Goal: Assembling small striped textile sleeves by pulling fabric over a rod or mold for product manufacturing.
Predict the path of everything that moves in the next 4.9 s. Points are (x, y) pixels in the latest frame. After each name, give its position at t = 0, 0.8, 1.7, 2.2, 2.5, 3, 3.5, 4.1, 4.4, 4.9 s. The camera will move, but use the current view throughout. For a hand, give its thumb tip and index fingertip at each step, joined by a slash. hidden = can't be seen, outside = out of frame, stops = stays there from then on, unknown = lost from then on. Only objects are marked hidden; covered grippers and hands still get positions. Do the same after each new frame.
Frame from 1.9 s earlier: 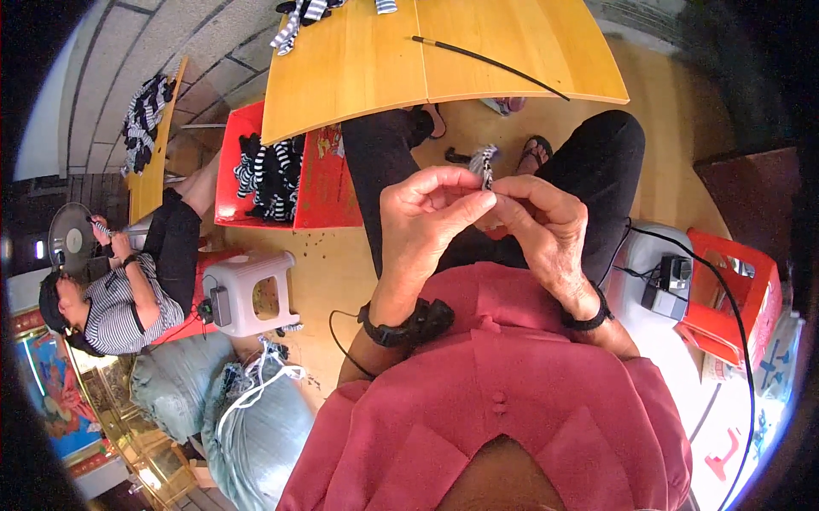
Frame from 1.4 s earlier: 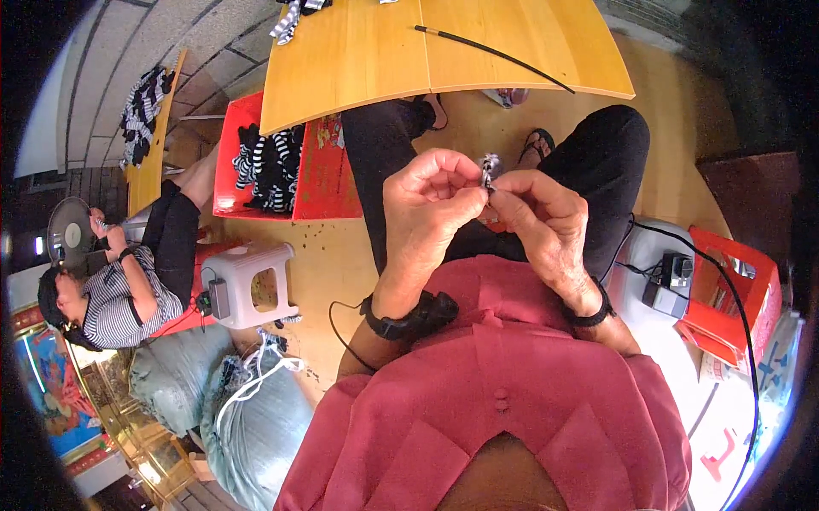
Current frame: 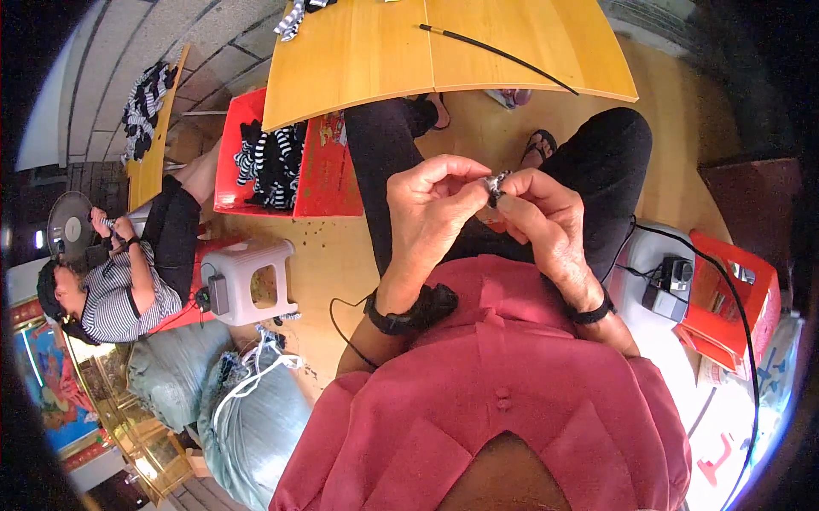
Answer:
black and white striped knit sleeve: (494, 190) (494, 184) (495, 192) (485, 187) (488, 178) (498, 169) (494, 176) (498, 183) (506, 190) (503, 183)
left hand: (483, 184)/(486, 173) (477, 187)/(464, 171) (481, 185)/(493, 179) (468, 183)/(462, 173) (465, 182)/(452, 172) (483, 182)/(480, 174) (475, 179)/(469, 170) (480, 177)/(478, 171) (489, 187)/(486, 178) (489, 179)/(492, 170)
right hand: (504, 201)/(503, 204) (501, 196)/(512, 200) (513, 191)/(506, 200) (507, 198)/(508, 190) (499, 195)/(501, 187) (509, 186)/(510, 175) (509, 177)/(505, 175) (515, 179)/(508, 177) (527, 166)/(520, 167) (525, 170)/(518, 170)

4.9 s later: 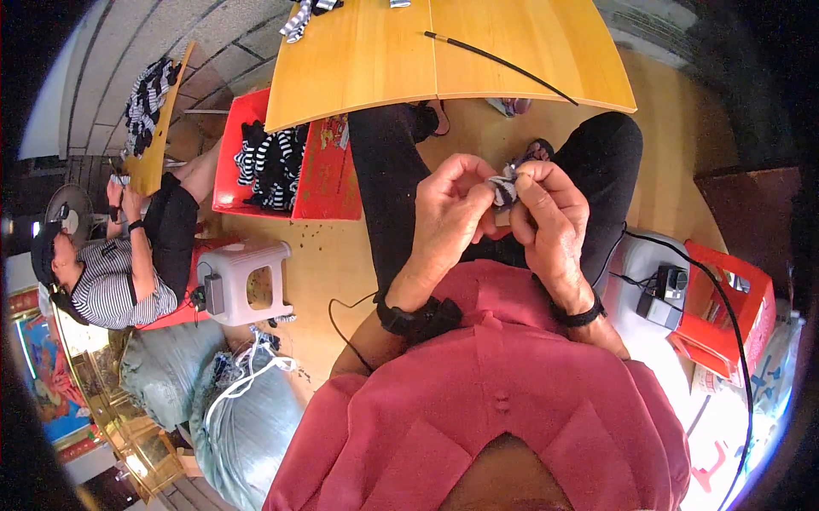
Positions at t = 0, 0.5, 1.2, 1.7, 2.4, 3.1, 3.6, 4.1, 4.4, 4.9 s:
black and white striped knit sleeve: (503, 190) (500, 179) (504, 180) (501, 192) (504, 208) (496, 198) (501, 218) (509, 208) (515, 212) (505, 216)
left hand: (489, 186)/(492, 177) (480, 180)/(475, 168) (484, 183)/(479, 163) (485, 203)/(489, 186) (485, 201)/(498, 193) (484, 198)/(473, 194) (489, 219)/(473, 208) (493, 218)/(492, 202) (501, 232)/(501, 214) (487, 211)/(489, 197)
right hand: (525, 178)/(518, 179) (520, 187)/(520, 180) (529, 176)/(522, 177) (520, 177)/(516, 178) (517, 182)/(516, 183) (520, 205)/(523, 188) (522, 200)/(543, 178) (526, 221)/(531, 194) (530, 212)/(530, 198) (524, 224)/(525, 213)

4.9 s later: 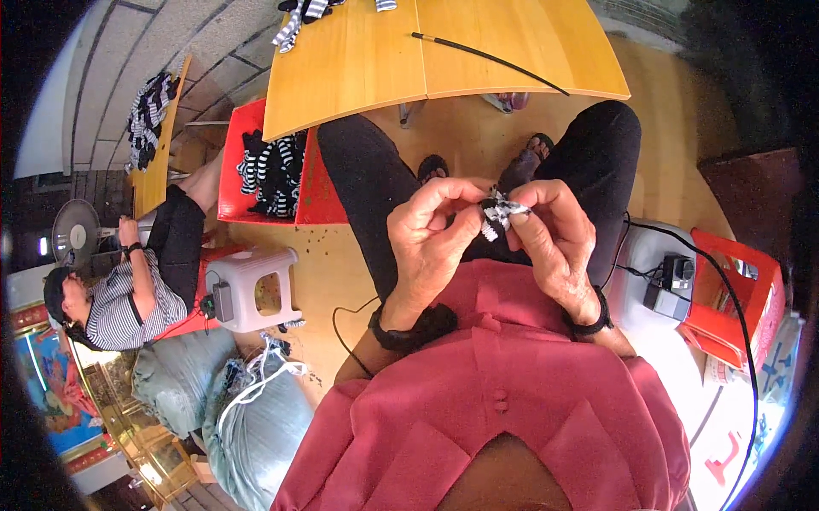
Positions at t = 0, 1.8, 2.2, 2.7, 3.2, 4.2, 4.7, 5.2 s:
black and white striped knit sleeve: (496, 211) (506, 211) (521, 217) (500, 215) (510, 221) (509, 226) (481, 211) (489, 229)
left hand: (479, 207)/(479, 193) (492, 214)/(490, 207) (508, 237)/(506, 219) (478, 206)/(481, 191) (494, 219)/(490, 202) (482, 210)/(485, 203) (464, 188)/(467, 181) (478, 197)/(484, 189)
right hand: (516, 218)/(517, 207) (529, 205)/(534, 198) (529, 210)/(534, 201) (519, 217)/(524, 210) (535, 203)/(535, 197) (523, 195)/(523, 190) (512, 202)/(512, 196) (515, 193)/(514, 189)

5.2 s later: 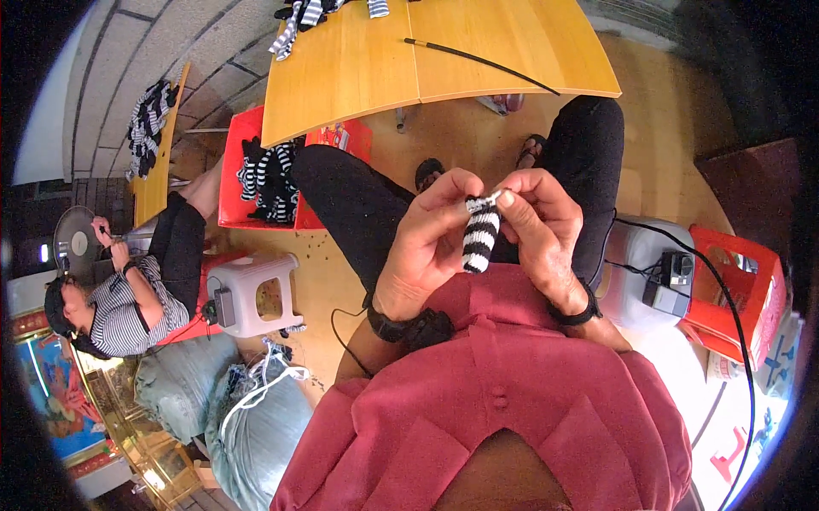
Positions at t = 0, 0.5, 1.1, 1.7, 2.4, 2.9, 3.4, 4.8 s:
black and white striped knit sleeve: (481, 227) (487, 226) (472, 207) (488, 238) (451, 184) (450, 181) (417, 180) (394, 195)
left hand: (469, 197)/(475, 189) (468, 207)/(469, 192) (453, 176)/(461, 164) (477, 199)/(483, 174) (441, 165)/(436, 135) (439, 155)/(436, 143) (388, 135)/(407, 145) (423, 215)/(445, 184)
right hand: (505, 192)/(505, 188) (513, 206)/(523, 202) (506, 177)/(505, 176) (496, 178)/(495, 176) (490, 173)/(488, 171) (459, 199)/(464, 187) (457, 246)/(445, 200) (528, 342)/(405, 325)

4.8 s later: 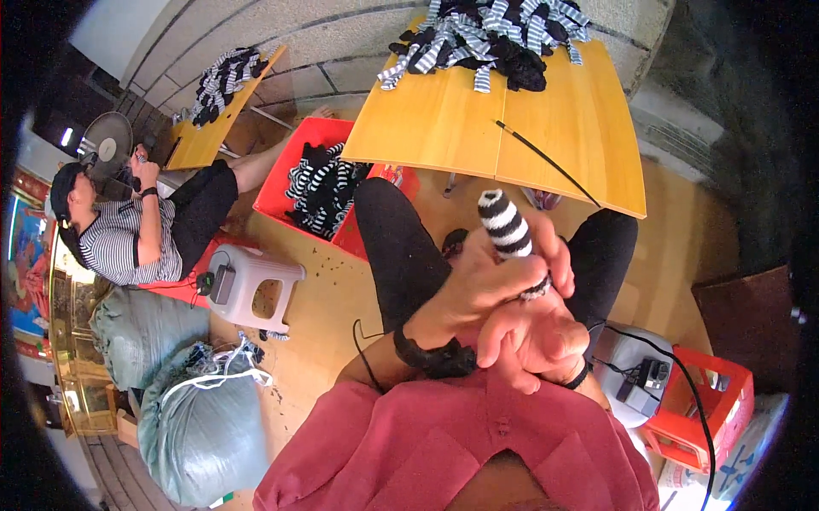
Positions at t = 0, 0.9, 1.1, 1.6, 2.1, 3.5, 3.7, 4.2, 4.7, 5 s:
black and white striped knit sleeve: (511, 238) (507, 243) (502, 268) (491, 244) (472, 230) (393, 180) (402, 181) (441, 206) (463, 231) (465, 247)
thin black rod with brass band: (550, 161) (550, 161) (550, 161) (550, 161) (550, 161) (515, 224) (490, 249) (506, 266) (516, 300) (519, 302)
left hand: (535, 254)/(539, 242) (556, 270)/(541, 286) (510, 238)/(518, 244) (530, 255)/(523, 282) (440, 160)/(469, 206) (343, 139)/(363, 152) (351, 137)/(372, 149) (443, 158)/(453, 189) (499, 224)/(507, 232) (434, 175)/(471, 177)
right hand: (569, 350)/(472, 335) (586, 360)/(481, 368) (553, 296)/(464, 331) (543, 330)/(464, 317) (527, 255)/(464, 299) (562, 268)/(557, 260) (545, 288)/(540, 277) (529, 293)/(526, 289) (526, 305)/(523, 302) (529, 305)/(526, 302)

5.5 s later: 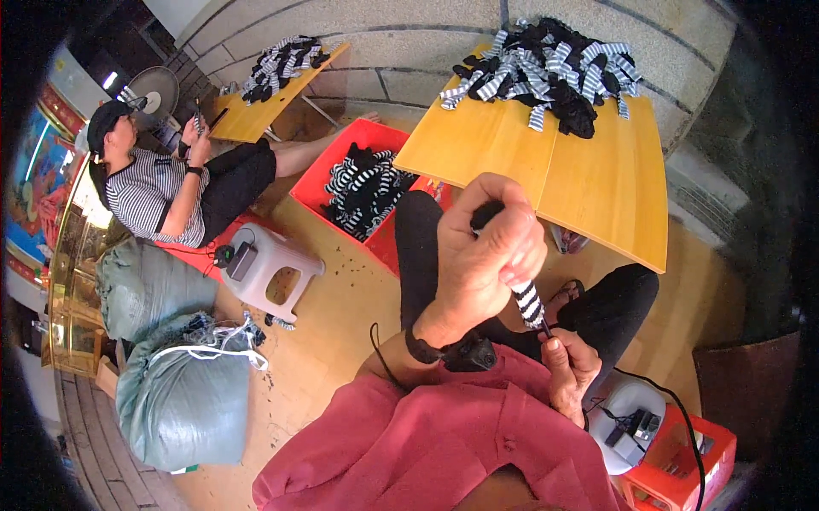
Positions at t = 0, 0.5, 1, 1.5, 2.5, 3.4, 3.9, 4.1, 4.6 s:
black and white striped knit sleeve: (521, 286) (557, 273) (527, 248) (554, 251) (659, 350) (624, 320) (597, 298) (592, 302) (585, 291)
left hand: (516, 212)/(518, 211) (595, 296)/(605, 283) (528, 199)/(553, 203) (591, 269)/(597, 263) (663, 352)/(664, 340) (628, 271)/(627, 264) (594, 251)/(597, 237) (593, 268)/(596, 253) (590, 253)/(594, 243)
right hand: (550, 340)/(547, 339) (559, 343)/(550, 336) (556, 333)/(548, 332) (564, 324)/(551, 326) (626, 395)/(619, 393) (608, 379)/(620, 362) (602, 369)/(611, 349) (595, 367)/(607, 344) (582, 355)/(576, 332)

